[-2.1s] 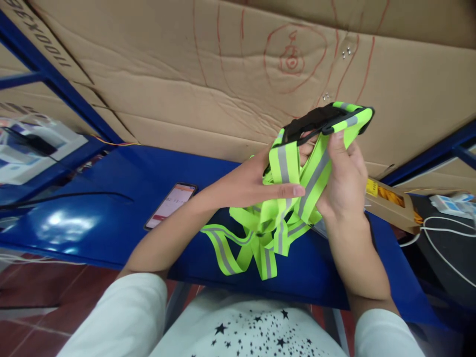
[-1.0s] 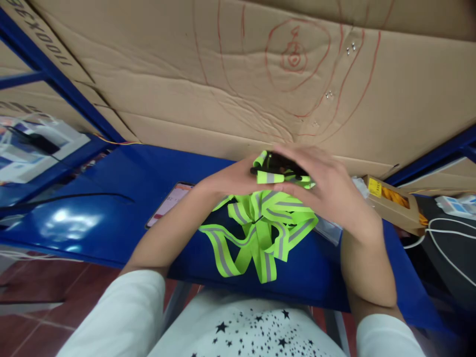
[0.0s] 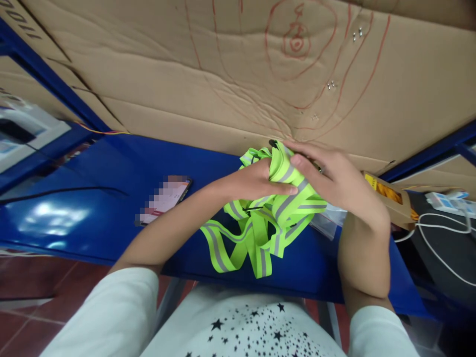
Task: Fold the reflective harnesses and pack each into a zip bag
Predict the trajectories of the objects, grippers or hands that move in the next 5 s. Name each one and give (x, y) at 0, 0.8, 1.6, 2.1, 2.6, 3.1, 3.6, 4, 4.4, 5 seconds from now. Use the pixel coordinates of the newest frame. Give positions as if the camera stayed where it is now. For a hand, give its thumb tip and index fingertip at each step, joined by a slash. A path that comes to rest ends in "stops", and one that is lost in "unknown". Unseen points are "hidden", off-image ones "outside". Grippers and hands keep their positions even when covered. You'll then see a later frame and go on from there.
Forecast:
neon green reflective harness: (292, 188) (294, 182) (311, 162) (286, 175) (296, 163) (285, 163) (282, 178) (289, 160) (300, 154) (317, 152)
left hand: (301, 194)/(305, 177) (301, 214)/(305, 222) (316, 209)/(316, 212) (301, 207)/(304, 205) (306, 208)/(307, 204) (289, 206)/(292, 204) (297, 214)/(303, 210) (297, 194)/(309, 189) (297, 206)/(316, 188) (325, 218)/(320, 195)
right hand: (286, 166)/(279, 148) (295, 151)/(296, 172) (321, 134)/(316, 147) (274, 174)/(275, 158) (298, 138)/(301, 140) (301, 130)/(298, 133) (294, 149)/(278, 150) (282, 152)/(287, 133) (306, 131)/(311, 137) (314, 139)/(322, 122)

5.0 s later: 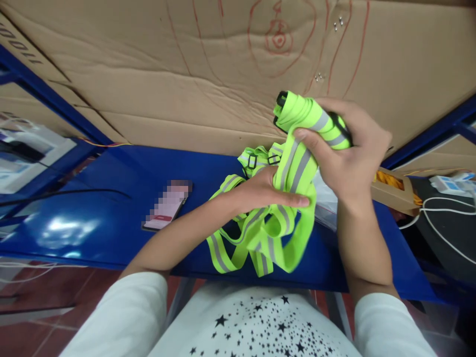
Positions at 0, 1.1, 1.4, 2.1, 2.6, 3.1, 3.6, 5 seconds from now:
neon green reflective harness: (303, 144) (276, 165) (287, 156) (292, 141) (287, 140) (288, 159) (284, 158) (277, 137)
left hand: (317, 208)/(314, 187) (273, 182)/(285, 172) (292, 179)/(291, 168) (288, 169)/(289, 158) (298, 169)/(296, 148) (295, 193)/(286, 196) (292, 193)/(294, 190) (279, 150)/(259, 156)
right hand: (298, 131)/(304, 114) (265, 167)/(265, 135) (275, 146)/(287, 116) (281, 140)/(295, 101) (272, 148)/(279, 110) (289, 136)/(282, 151) (291, 125)/(271, 141) (276, 130)/(270, 134)

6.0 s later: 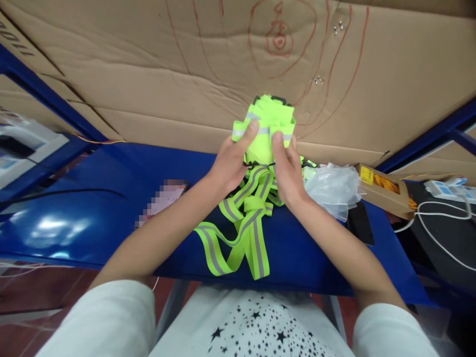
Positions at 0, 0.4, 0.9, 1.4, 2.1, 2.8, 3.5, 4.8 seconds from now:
neon green reflective harness: (266, 131) (258, 187) (266, 202) (264, 206) (267, 213) (263, 196) (262, 191) (252, 185)
clear zip bag: hidden hidden (332, 188) (333, 187) (275, 174) (287, 161) (277, 173) (239, 165)
left hand: (260, 118)/(271, 124) (249, 185)/(245, 178) (258, 209)/(259, 190) (256, 212)/(257, 193) (264, 220)/(270, 192) (255, 194)/(251, 182) (258, 199)/(254, 190) (254, 190)/(255, 175)
right hand: (280, 137)/(266, 128) (308, 189)/(312, 189) (307, 185)/(315, 186) (306, 192)/(316, 187) (293, 202)/(285, 200) (286, 211)/(277, 210) (278, 209)/(280, 211) (256, 212)/(269, 186)

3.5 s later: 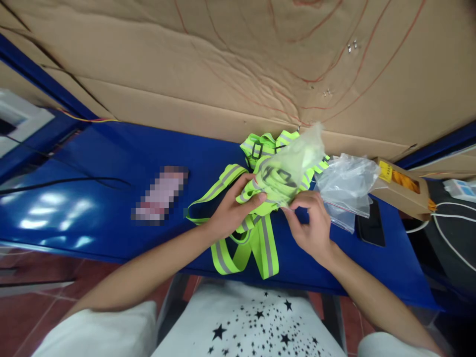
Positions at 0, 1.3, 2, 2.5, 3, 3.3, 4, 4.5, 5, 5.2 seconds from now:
neon green reflective harness: (271, 186) (260, 179) (264, 174) (268, 185) (284, 196) (283, 218) (279, 214) (277, 212) (278, 225) (272, 221)
clear zip bag: (290, 167) (246, 154) (254, 162) (267, 185) (286, 196) (289, 220) (281, 219) (277, 215) (279, 219) (273, 214)
left hand: (267, 195)/(261, 185) (263, 186)/(263, 167) (277, 203)/(271, 175) (285, 215)/(287, 203) (272, 239)/(259, 202) (283, 244)/(298, 197) (286, 244)/(289, 193) (283, 231)/(293, 198) (267, 199)/(288, 205) (263, 184)/(276, 187)
right hand: (287, 207)/(291, 211) (265, 210)/(278, 180) (274, 205)/(289, 173) (276, 196)/(291, 185) (298, 186)/(307, 188) (300, 208)/(308, 190) (299, 251)/(292, 212) (296, 232)/(293, 208) (312, 213)/(321, 207) (307, 194)/(304, 192)

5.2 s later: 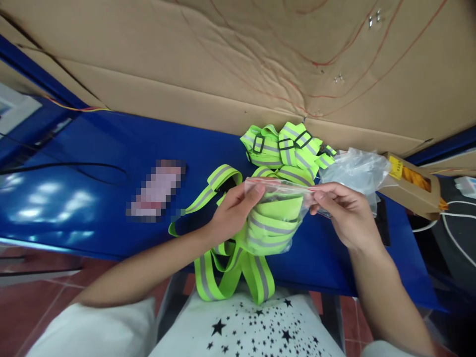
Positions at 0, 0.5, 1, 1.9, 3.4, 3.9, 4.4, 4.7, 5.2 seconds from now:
neon green reflective harness: (274, 221) (277, 229) (279, 236) (285, 248) (300, 238) (201, 136) (199, 142) stops
neon green reflective harness: (231, 258) (231, 258) (231, 258) (231, 258) (231, 258) (231, 258) (231, 258) (251, 222) (271, 238)
clear zip bag: (275, 214) (279, 222) (280, 228) (287, 241) (303, 238) (201, 133) (200, 140) stops
left hand: (265, 182)/(279, 184) (265, 189)/(282, 190) (272, 203)/(290, 199) (284, 216)/(285, 216) (298, 255)/(301, 219) (195, 115)/(182, 102) (211, 279)/(237, 222) (236, 245)/(255, 220) (313, 328)/(340, 274)
right hand: (313, 193)/(309, 190) (311, 197)/(313, 201) (301, 205)/(303, 207) (294, 219)/(294, 220) (319, 228)/(322, 220) (328, 190)/(324, 180) (329, 196)/(328, 183) (294, 229)/(290, 201) (292, 226)/(280, 210)

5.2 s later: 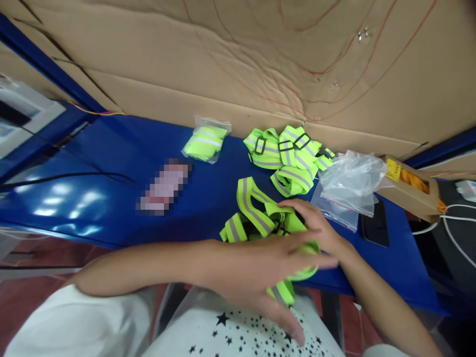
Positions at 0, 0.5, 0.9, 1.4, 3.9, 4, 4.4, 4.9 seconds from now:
neon green reflective harness: (269, 228) (281, 238) (293, 241) (284, 237) (286, 194) (293, 196) (311, 197) (304, 191)
left hand: (306, 310)/(332, 260) (249, 240)/(253, 224) (235, 208)/(248, 210) unknown
right hand: (291, 223)/(279, 207) (322, 213)/(294, 196) (280, 226)/(276, 211) (297, 202)/(290, 165) unknown

